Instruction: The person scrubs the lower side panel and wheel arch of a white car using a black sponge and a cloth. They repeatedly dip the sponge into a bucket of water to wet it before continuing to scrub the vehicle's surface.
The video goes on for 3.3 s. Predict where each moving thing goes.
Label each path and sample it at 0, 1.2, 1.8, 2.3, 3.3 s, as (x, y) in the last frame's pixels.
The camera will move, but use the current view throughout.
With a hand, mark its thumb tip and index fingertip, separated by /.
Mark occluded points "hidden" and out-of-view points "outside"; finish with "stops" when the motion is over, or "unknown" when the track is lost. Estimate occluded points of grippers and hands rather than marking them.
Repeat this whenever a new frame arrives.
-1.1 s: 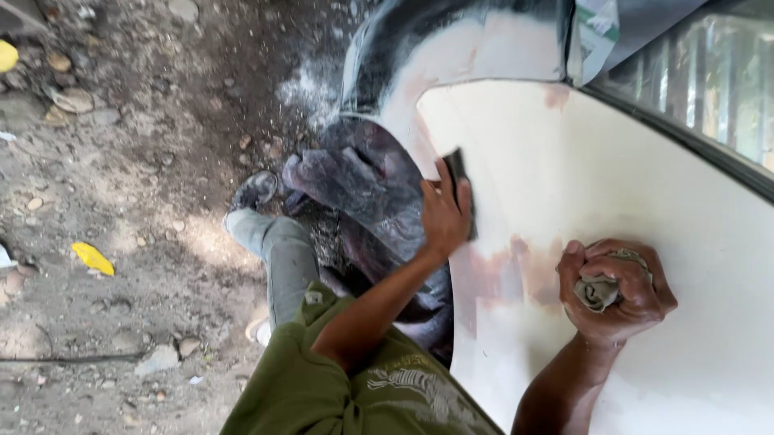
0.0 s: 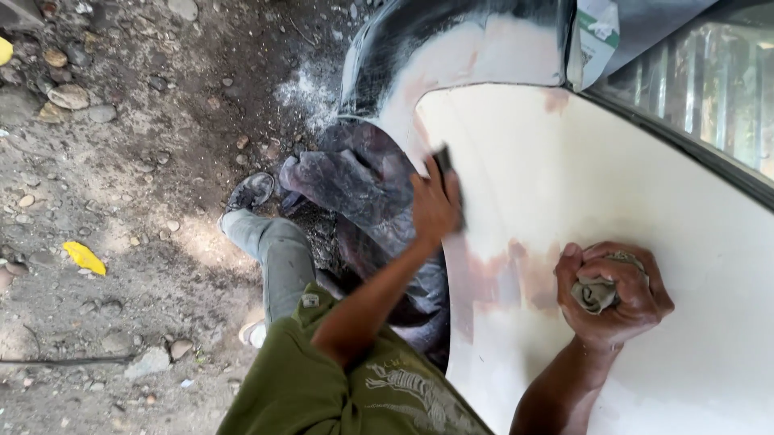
black sponge: (449, 186) (461, 222) (462, 221) (475, 241) (430, 146)
left hand: (454, 176)/(426, 156) (468, 223)/(442, 194) (471, 218)/(444, 188) (486, 248)/(459, 215) (434, 129)/(407, 117)

